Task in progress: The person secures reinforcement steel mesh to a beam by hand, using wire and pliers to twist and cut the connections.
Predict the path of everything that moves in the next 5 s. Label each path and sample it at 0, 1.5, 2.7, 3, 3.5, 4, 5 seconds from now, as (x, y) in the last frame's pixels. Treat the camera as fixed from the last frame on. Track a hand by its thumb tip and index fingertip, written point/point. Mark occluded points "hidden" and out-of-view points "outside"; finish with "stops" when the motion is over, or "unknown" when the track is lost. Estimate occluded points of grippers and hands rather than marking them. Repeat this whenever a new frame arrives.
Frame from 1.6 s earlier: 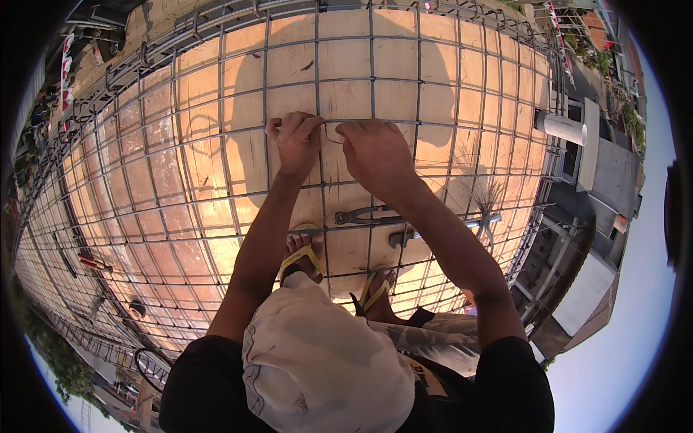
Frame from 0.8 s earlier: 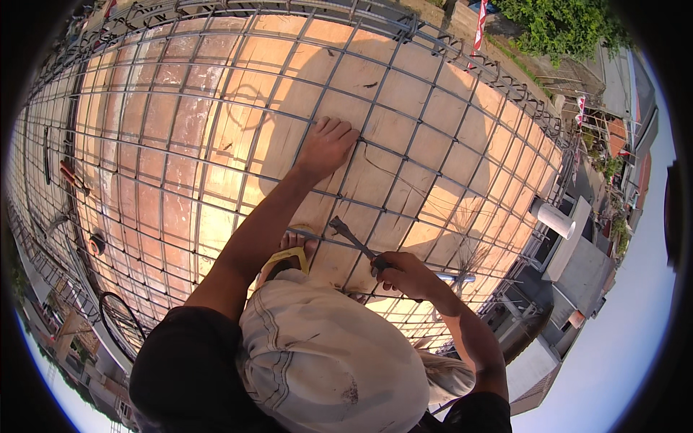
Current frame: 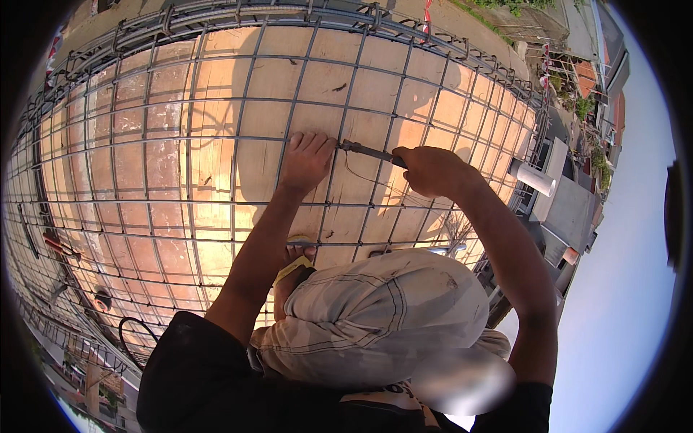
black steel pliers: (377, 154) hidden (377, 153) (378, 167) (380, 154) (396, 127) (384, 124)
left hand: (329, 148)/(332, 141) (340, 151)/(341, 137) (348, 150)/(356, 140) (365, 164)/(376, 153) (366, 160)/(368, 154) (380, 158)/(380, 150) (389, 157)/(375, 111)
right hand: (409, 172)/(403, 160) (380, 190)/(370, 166) (403, 173)/(405, 158) (395, 189)/(401, 174) (402, 179)/(404, 173) (413, 126)/(421, 116) (415, 133)/(424, 121)

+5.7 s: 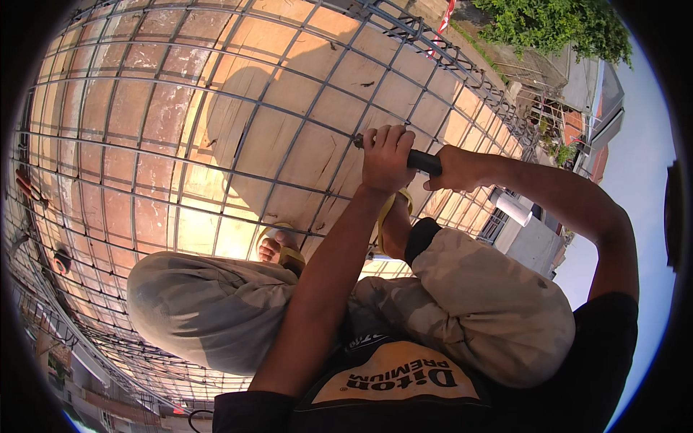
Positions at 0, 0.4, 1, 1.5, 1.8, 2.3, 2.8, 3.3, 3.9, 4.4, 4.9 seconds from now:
black steel pliers: (409, 158) (413, 154) (399, 134) (409, 156) (402, 130) (407, 146) (404, 165) (408, 169) (408, 177) (395, 173) (401, 155)
left hand: (413, 155)/(412, 136) (416, 157)/(420, 144) (422, 137)/(424, 122) (425, 151)/(425, 136) (417, 131)/(421, 112) (426, 138)/(424, 130) (408, 151)/(406, 138) (415, 155)/(408, 150) (409, 179)/(410, 163) (395, 178)/(390, 164) (382, 170)/(376, 151)
right hand: (427, 188)/(445, 187) (435, 175)/(442, 159) (444, 139)/(448, 131) (441, 171)/(450, 157) (434, 114)/(434, 102) (439, 160)/(448, 146) (425, 182)/(437, 181) (419, 185)/(423, 188) (422, 186)/(418, 200) (420, 186)/(407, 160) (424, 166)/(420, 160)

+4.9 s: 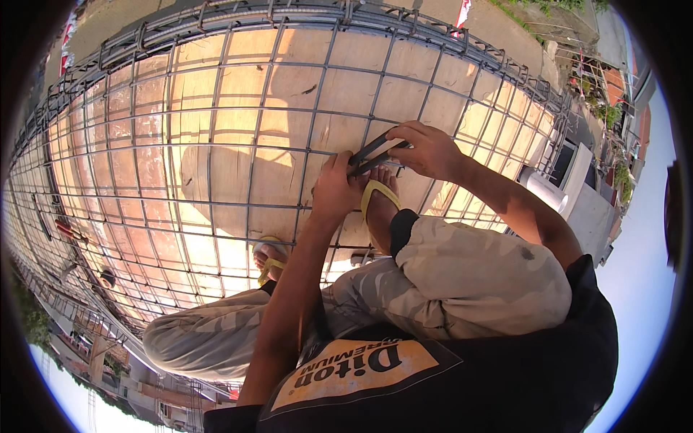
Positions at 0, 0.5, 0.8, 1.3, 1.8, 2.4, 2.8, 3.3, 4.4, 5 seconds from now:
black steel pliers: (362, 160) (347, 168) stops
thin tie wire: (397, 170) (408, 158) (403, 190) (313, 181) (306, 145) (302, 112) (303, 107) (310, 101) (331, 134) (323, 129)
left hand: (359, 174)/(349, 154) (352, 179)/(362, 180) (360, 167)/(359, 162) (290, 159)/(298, 149) (303, 159)/(309, 161) (293, 128)/(297, 121) (297, 125)/(299, 122) (302, 125)/(302, 119) (354, 143)/(354, 140) (331, 125)/(345, 114)
right hand: (403, 163)/(397, 157) (436, 163)/(437, 162) (427, 207)/(429, 205) (337, 204)/(334, 197) (310, 138)/(314, 135) (308, 101)/(312, 105) (308, 91)/(312, 101) (313, 87)/(313, 88) (337, 131)/(344, 130) (329, 123)/(336, 122)

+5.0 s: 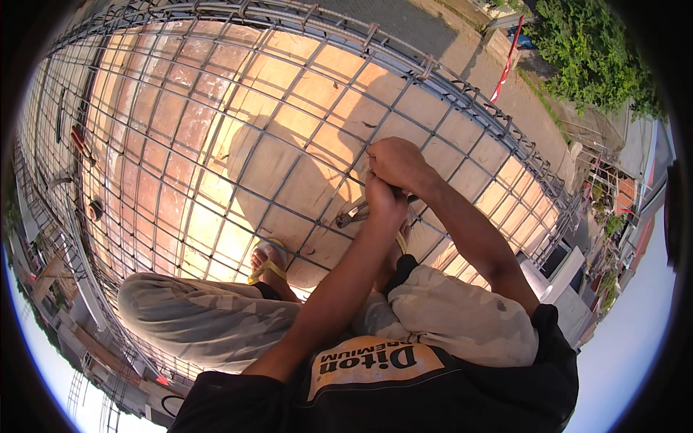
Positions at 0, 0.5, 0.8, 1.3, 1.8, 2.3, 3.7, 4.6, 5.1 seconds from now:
thin tie wire: (367, 162) (344, 144) (352, 145) (367, 146) (377, 143) (380, 141) (375, 141) (369, 141) (377, 144)
left hand: (374, 161)/(390, 157) (360, 149)/(372, 135) (359, 151)/(369, 139) (375, 149)/(383, 143) (364, 144)/(380, 141) (374, 140)/(381, 147) (377, 138)/(388, 149) (375, 138)/(386, 150) (380, 133)/(384, 147)
right hand: (375, 159)/(380, 161) (352, 155)/(361, 154) (352, 153)/(352, 153) (367, 136)/(369, 137) (384, 142)/(382, 145) (384, 134)/(386, 137) (377, 130)/(381, 127) (367, 126)/(372, 125) (364, 127)/(369, 126)

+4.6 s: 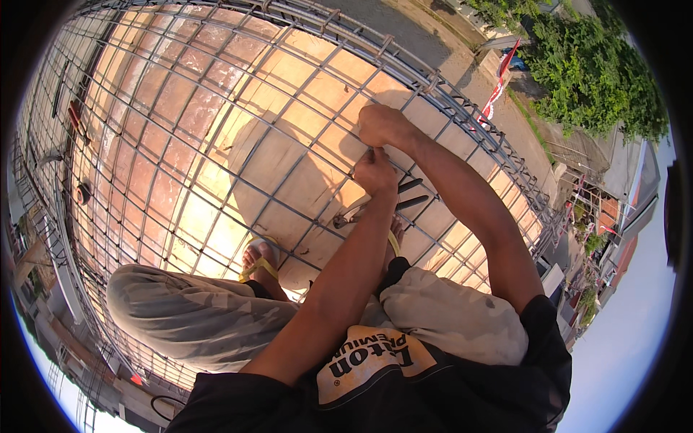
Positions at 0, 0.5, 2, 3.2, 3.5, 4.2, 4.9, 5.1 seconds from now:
black steel pliers: (384, 202) (384, 202) (384, 202) (387, 215) (434, 181) (415, 141) (429, 158) (432, 154)
thin tie wire: (370, 146) (378, 149) (384, 137) (395, 152) (397, 152) hidden hidden hidden
left hand: (376, 143)/(385, 155) (381, 138)/(383, 153) (379, 142)/(380, 153) (368, 136)/(375, 139) (369, 139)/(373, 140) (394, 148)/(424, 145) (402, 138)/(412, 136) (413, 133)/(415, 137)
right hand: (370, 131)/(375, 130) (367, 131)/(371, 131) (394, 134)/(399, 134) (394, 215)/(383, 198) (457, 192)/(449, 180) (443, 137)/(430, 134) (425, 178)/(438, 159) (449, 172)/(446, 144)

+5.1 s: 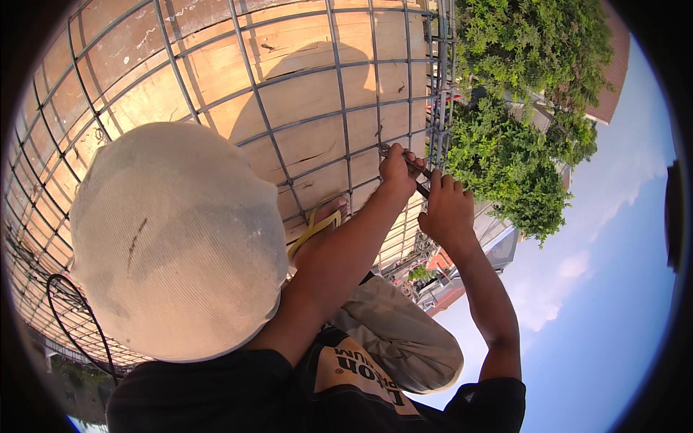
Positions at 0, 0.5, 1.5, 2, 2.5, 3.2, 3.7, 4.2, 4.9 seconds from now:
black steel pliers: (415, 176) (410, 180) (413, 184) (417, 179) (411, 187) (408, 187) (391, 194) (389, 200) (369, 180)
left hand: (402, 147)/(405, 153) (403, 154)/(407, 162) (410, 154)/(409, 163) (411, 144)/(411, 157) (405, 146)/(406, 156) (407, 153)/(403, 164) (395, 155)/(396, 163) (390, 152)/(392, 162) (362, 149)/(367, 154)
right hand: (426, 200)/(436, 180) (409, 207)/(422, 212) (418, 211)/(424, 204) (431, 208)/(440, 193) (412, 216)/(419, 224) (425, 223)/(430, 212) (395, 226)/(391, 233) (385, 225)/(384, 235) (368, 219)/(363, 228)

